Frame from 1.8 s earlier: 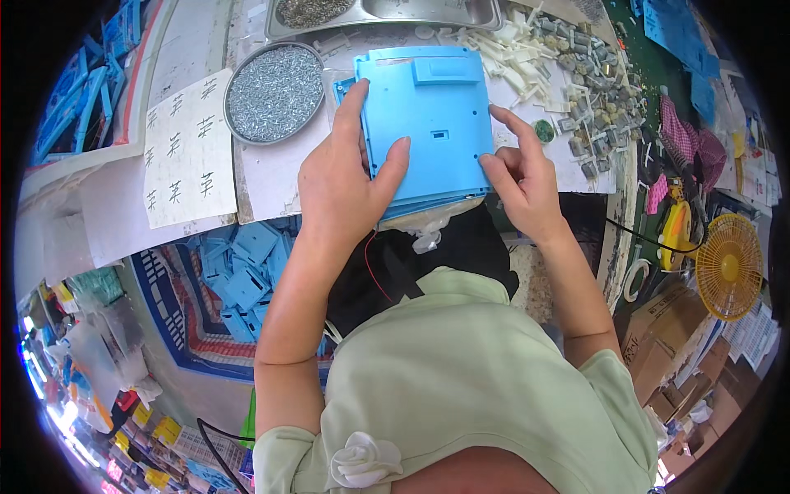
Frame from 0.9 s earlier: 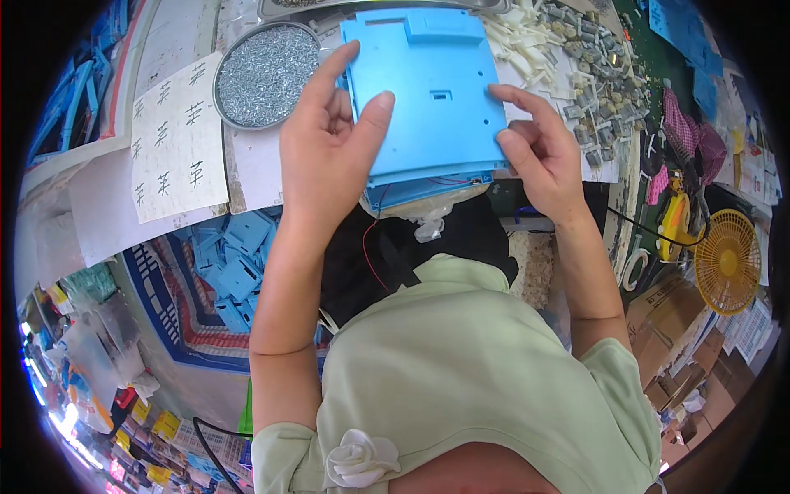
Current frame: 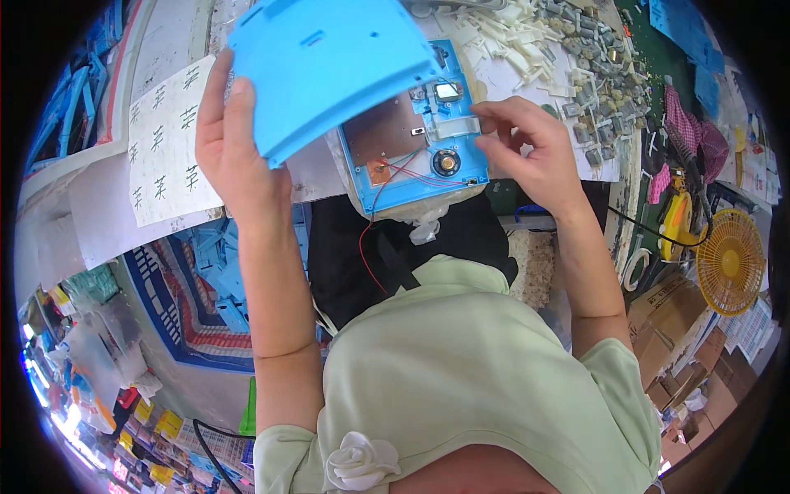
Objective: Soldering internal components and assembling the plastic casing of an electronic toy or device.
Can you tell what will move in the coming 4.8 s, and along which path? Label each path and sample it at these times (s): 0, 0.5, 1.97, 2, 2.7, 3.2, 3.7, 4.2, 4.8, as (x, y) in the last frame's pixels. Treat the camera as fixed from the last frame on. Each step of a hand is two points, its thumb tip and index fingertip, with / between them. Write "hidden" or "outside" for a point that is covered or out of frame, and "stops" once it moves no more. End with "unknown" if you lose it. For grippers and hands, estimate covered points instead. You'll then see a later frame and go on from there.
blue plastic back cover: (323, 64) (370, 67) (396, 122) stops
left hand: (250, 76)/(236, 50) (300, 90)/(281, 61) (349, 138)/(331, 93) (346, 139)/(327, 95) (362, 186)/(330, 111) (339, 199)/(336, 124) (251, 99)/(242, 105) (306, 113)/(298, 115) (347, 84)/(333, 84)
right hand: (482, 135)/(476, 113) (479, 143)/(473, 116) (453, 172)/(450, 107) (452, 173)/(448, 108) (458, 161)/(439, 100) (463, 159)/(452, 110) (283, 64)/(289, 54) (444, 22)/(446, 16) (405, 6)/outside

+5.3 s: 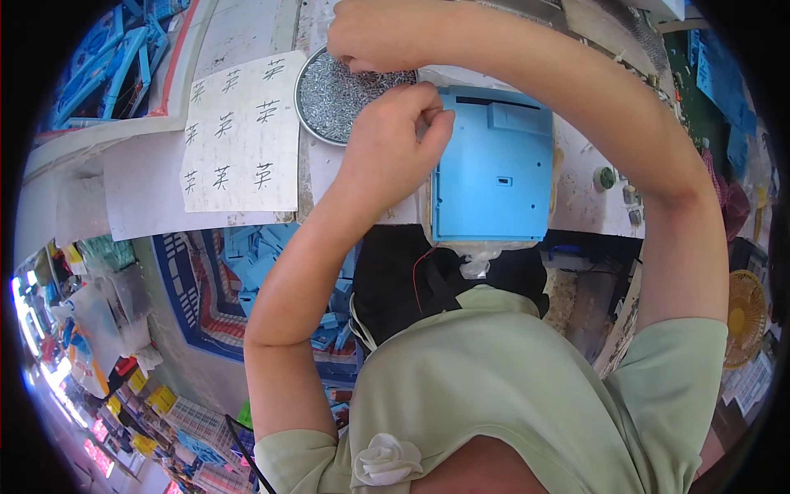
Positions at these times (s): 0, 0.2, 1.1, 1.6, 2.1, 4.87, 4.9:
gray electric screwdriver: hidden hidden hidden hidden hidden (721, 240) (717, 268)
left hand: (451, 121)/(432, 122) (407, 109)/(388, 106) (418, 134)/(413, 125) (498, 199)/(495, 194) (493, 202)/(490, 198) (502, 213)/(510, 210) (505, 216)/(514, 212)
right hand: (356, 58)/(362, 51) (380, 44)/(388, 34) (535, 166)/(536, 156) (538, 167)/(540, 156) (535, 159)/(536, 151) (733, 211)/(712, 149) (729, 261)/(715, 196)

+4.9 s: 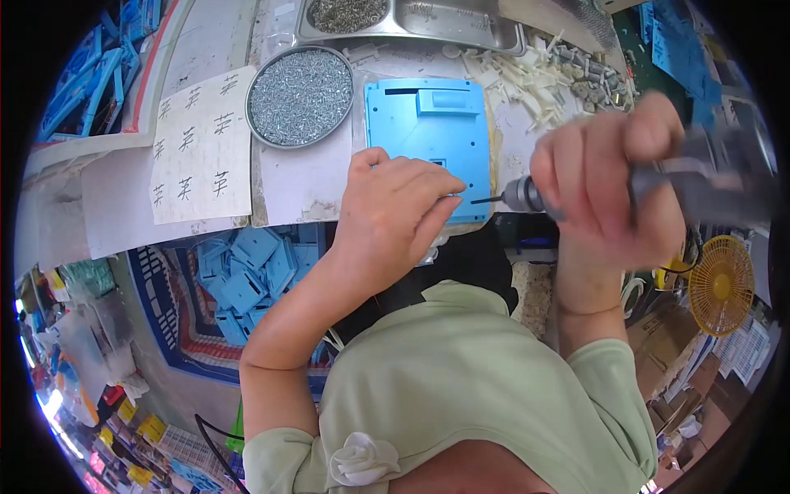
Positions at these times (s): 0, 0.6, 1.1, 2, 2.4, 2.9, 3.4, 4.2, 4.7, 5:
gray electric screwdriver: (660, 185) (618, 161) (641, 217) (608, 291) (620, 241) (629, 199) (626, 74) (580, 98) (469, 11) outside
left hand: (442, 198)/(448, 192) (348, 123)/(338, 100) (309, 87)/(300, 87) (438, 186)/(418, 188) (442, 189)/(422, 190) (443, 193)/(423, 195) (443, 196)/(426, 196) (425, 178)/(424, 167) (349, 127)/(334, 110) (301, 107)/(298, 102)
right hand: (674, 173)/(635, 107) (602, 185)/(564, 129) (624, 236)/(603, 183) (520, 291)/(538, 251) (519, 250)/(546, 220) (543, 224)/(560, 190) (565, 78)/(571, 82) (645, 191)/(581, 103) (507, 11)/outside outside

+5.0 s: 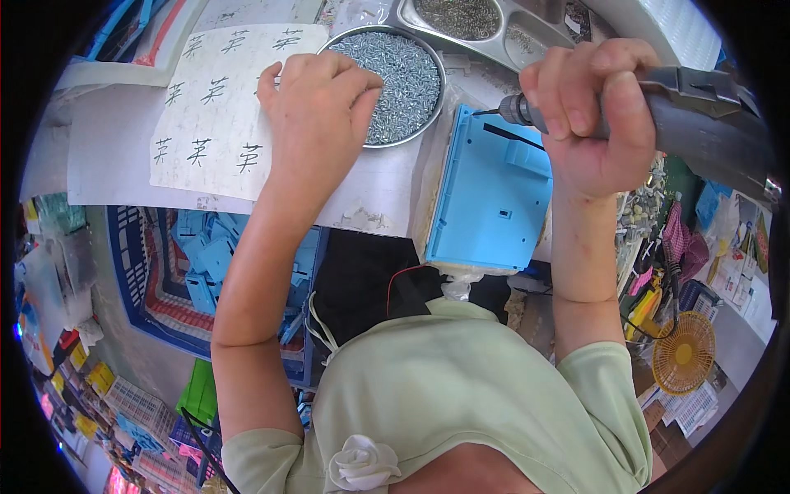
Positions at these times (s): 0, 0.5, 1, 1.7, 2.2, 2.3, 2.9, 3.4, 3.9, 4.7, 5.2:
gray electric screwdriver: (660, 114) (637, 95) (636, 141) (658, 348) (619, 372) (621, 352) (582, 329) (573, 407) (529, 417) (664, 357) (694, 290)
left hand: (373, 95)/(371, 89) (474, 233)/(473, 226) (472, 230)/(466, 233) (467, 227)/(468, 226) (454, 233)/(457, 237) (433, 218)/(428, 219) (425, 228)/(420, 229) (430, 247)/(441, 236) (379, 223)/(420, 189) (527, 161)/(541, 135) (527, 163)/(538, 137)
right hand: (630, 93)/(597, 62) (558, 62)/(551, 65) (536, 112)/(548, 122) (653, 388)/(645, 319) (614, 399)/(604, 325) (606, 365)/(589, 290) (491, 312)/(511, 255) (552, 409)/(547, 326) (431, 363)/(471, 321) (602, 344)/(616, 306) (656, 255)/(656, 241)

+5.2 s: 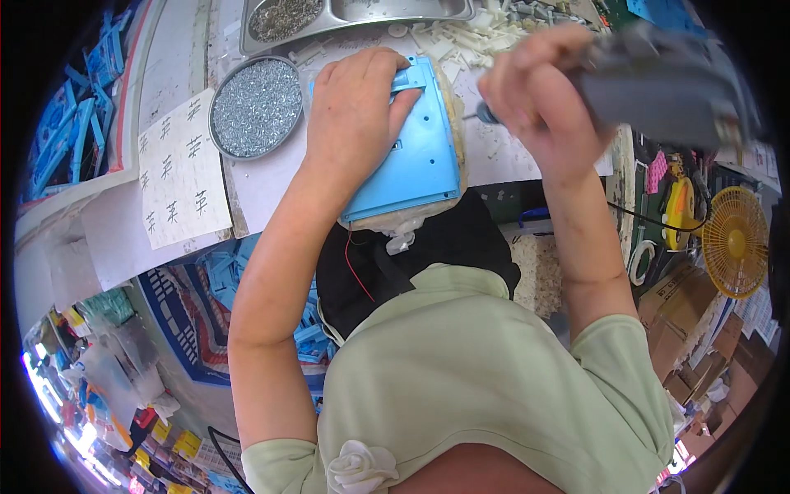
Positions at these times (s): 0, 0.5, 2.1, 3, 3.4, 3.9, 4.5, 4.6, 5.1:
gray electric screwdriver: (636, 89) (643, 106) outside hidden hidden hidden hidden hidden hidden
blue toy casing with circuit board: hidden hidden hidden (114, 37) (393, 138) (378, 141) stops
left hand: (411, 94)/(402, 65) (410, 96)/(400, 67) (159, 122)/(160, 125) unknown
right hand: (544, 80)/(532, 66) (570, 81)/(546, 57) outside (557, 18)/outside (440, 85)/(416, 75) (443, 123)/(428, 98) (429, 185)/(407, 164) (423, 203)/(400, 186) (371, 233)/(362, 209)

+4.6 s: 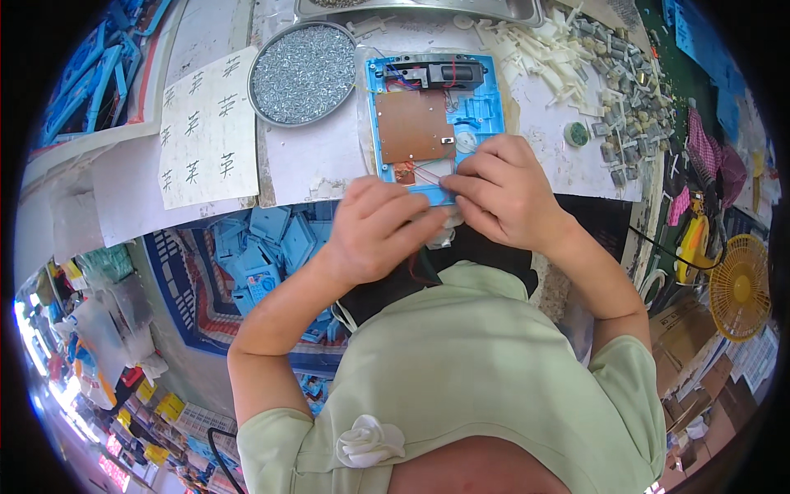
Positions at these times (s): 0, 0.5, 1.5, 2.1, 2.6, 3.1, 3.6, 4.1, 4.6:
white plastic latch: hidden hidden hidden hidden hidden hidden (588, 130) (486, 198) (511, 214)
left hand: (427, 219)/(433, 209) (405, 260)/(403, 252) (402, 229)/(401, 215) (397, 222)/(398, 205) (393, 220)/(395, 205) outside outside (427, 186)/(422, 185) (463, 206)/(466, 179)
right hand: (467, 199)/(449, 179) (408, 221)/(405, 195) unknown

